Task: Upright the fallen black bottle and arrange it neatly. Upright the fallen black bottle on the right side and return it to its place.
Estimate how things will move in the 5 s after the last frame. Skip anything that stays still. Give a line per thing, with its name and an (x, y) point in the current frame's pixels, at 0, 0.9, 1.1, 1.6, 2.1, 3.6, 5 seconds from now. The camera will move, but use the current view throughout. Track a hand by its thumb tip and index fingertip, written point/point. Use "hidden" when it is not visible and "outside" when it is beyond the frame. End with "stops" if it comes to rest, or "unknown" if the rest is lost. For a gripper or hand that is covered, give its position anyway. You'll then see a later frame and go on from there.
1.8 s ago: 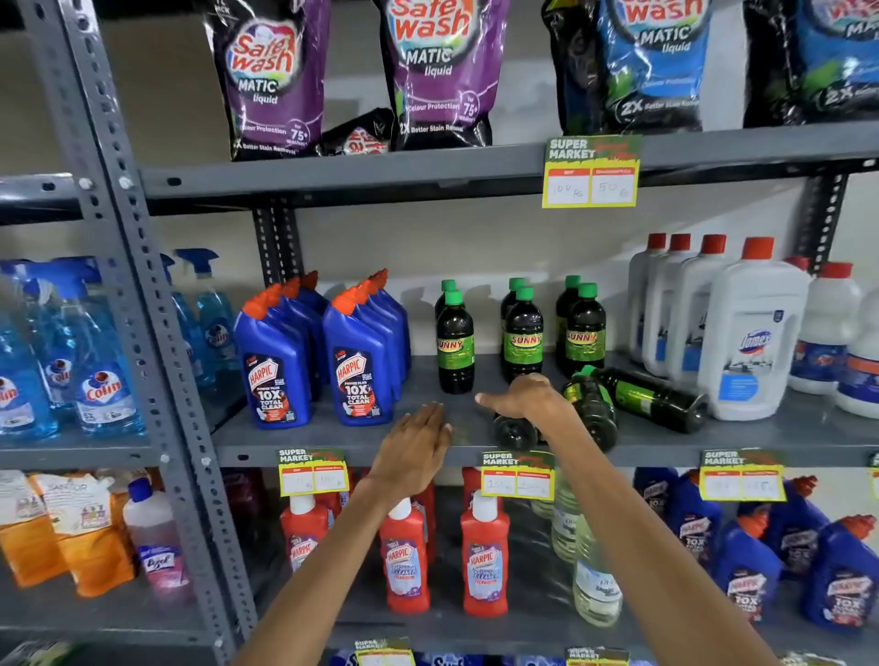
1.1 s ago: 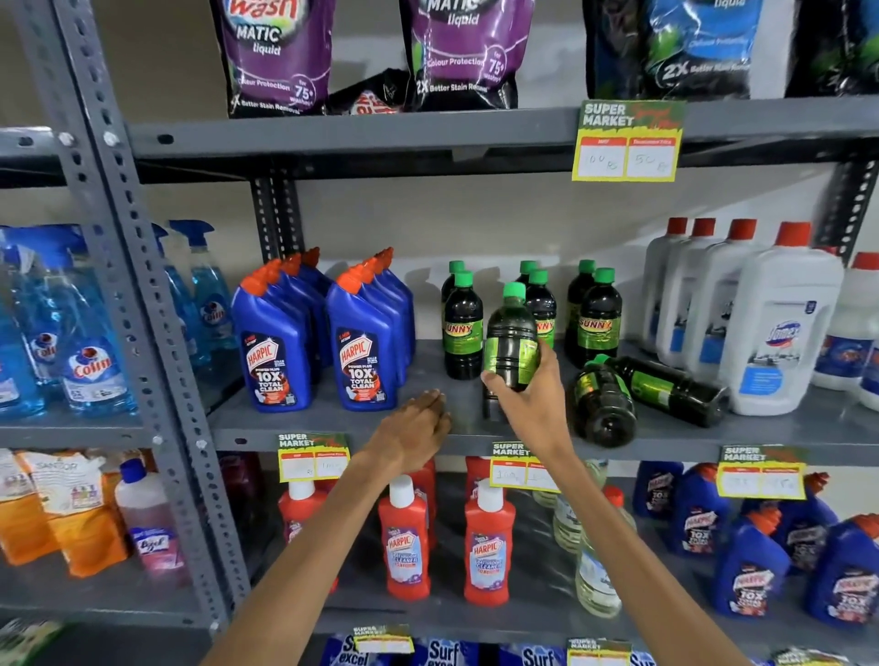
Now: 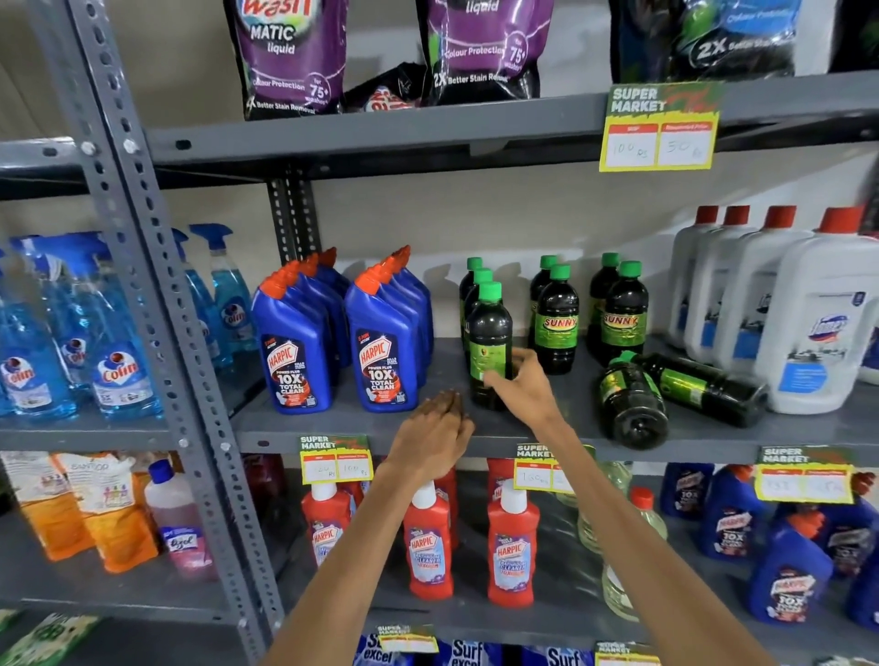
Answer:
black Sunny bottle with green cap: (632, 401) (632, 401) (632, 401) (632, 401) hidden (569, 343) (570, 343)
right hand: (480, 376)/(505, 355) (468, 386)/(508, 356) (469, 389)/(503, 362) (471, 389)/(500, 364) (584, 358)/(622, 337) (548, 375)/(590, 332) (559, 392)/(570, 368)

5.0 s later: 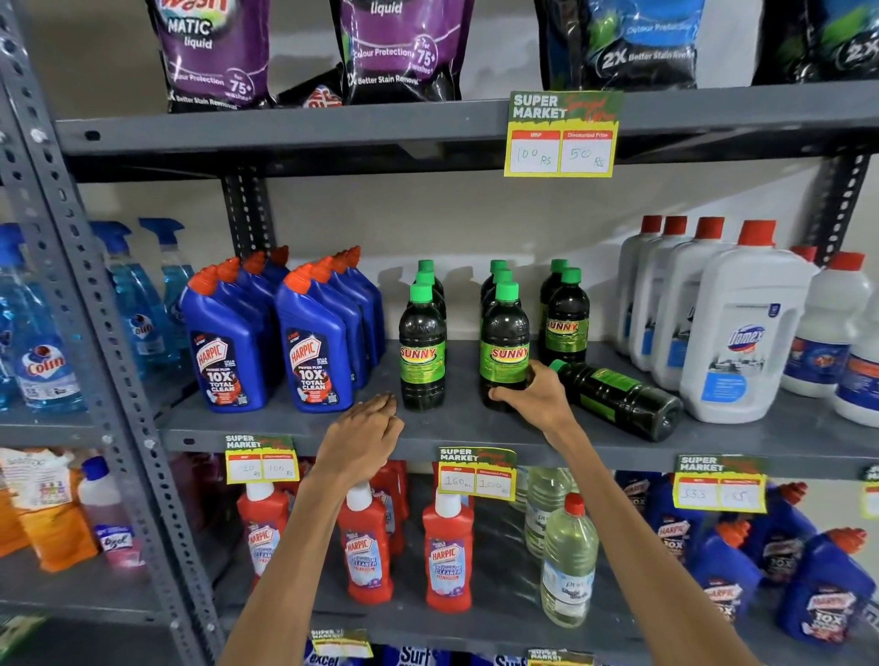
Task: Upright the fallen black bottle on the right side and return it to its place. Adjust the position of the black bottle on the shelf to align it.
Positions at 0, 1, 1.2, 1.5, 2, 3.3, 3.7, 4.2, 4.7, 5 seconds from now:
black Sunny bottle with green cap: (617, 398) (598, 391) (602, 386) (616, 341) (589, 347) (582, 348) (582, 348) (582, 348) (584, 348) (590, 347)
left hand: (393, 418)/(394, 397) (396, 416)/(394, 394) (396, 416)/(395, 395) (395, 416)/(393, 394) (395, 417)/(394, 396) (397, 416)/(394, 394) (397, 415)/(395, 393) (416, 423)/(415, 393) (539, 392)/(499, 379) (549, 391)/(515, 380)
right hand: (490, 396)/(505, 373) (587, 425)/(614, 381) (587, 415)/(618, 384) (587, 351)/(607, 334) (570, 360)/(579, 340) (563, 395)/(600, 363) (559, 400)/(586, 367) (559, 399)/(590, 367) (563, 400)/(582, 373) (568, 397)/(592, 368)

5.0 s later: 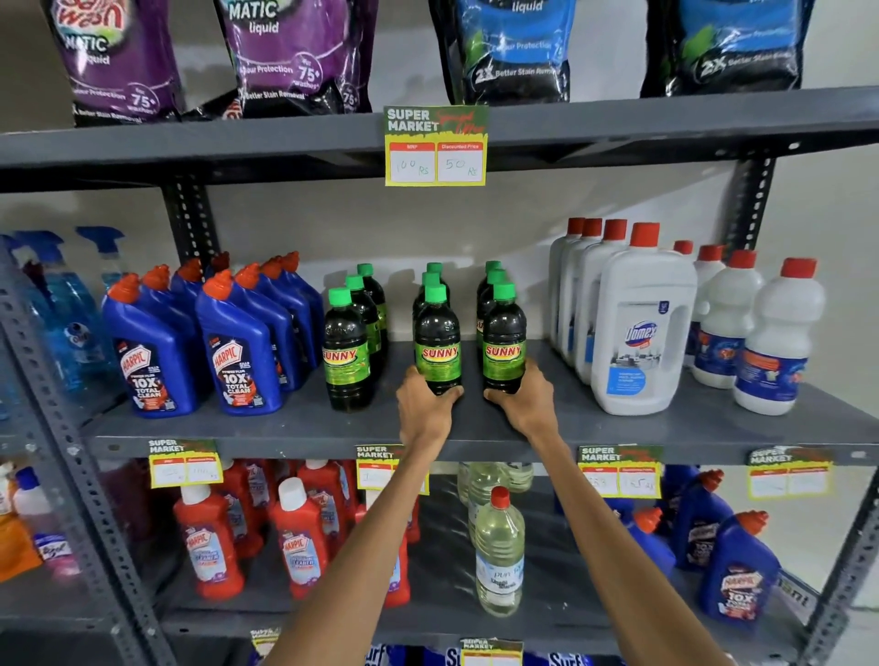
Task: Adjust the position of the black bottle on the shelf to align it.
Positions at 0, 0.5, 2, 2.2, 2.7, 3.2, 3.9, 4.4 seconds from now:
left hand: (465, 388)/(435, 379) (461, 390)/(432, 378) (462, 391)/(425, 375) (417, 375)/(372, 358) (367, 395)/(337, 377) (367, 393)/(326, 377) stops
right hand: (485, 394)/(511, 366) (482, 394)/(508, 364) (480, 392)/(537, 362) (467, 400)/(490, 370) (410, 398)/(449, 378) (404, 397)/(443, 378) stops

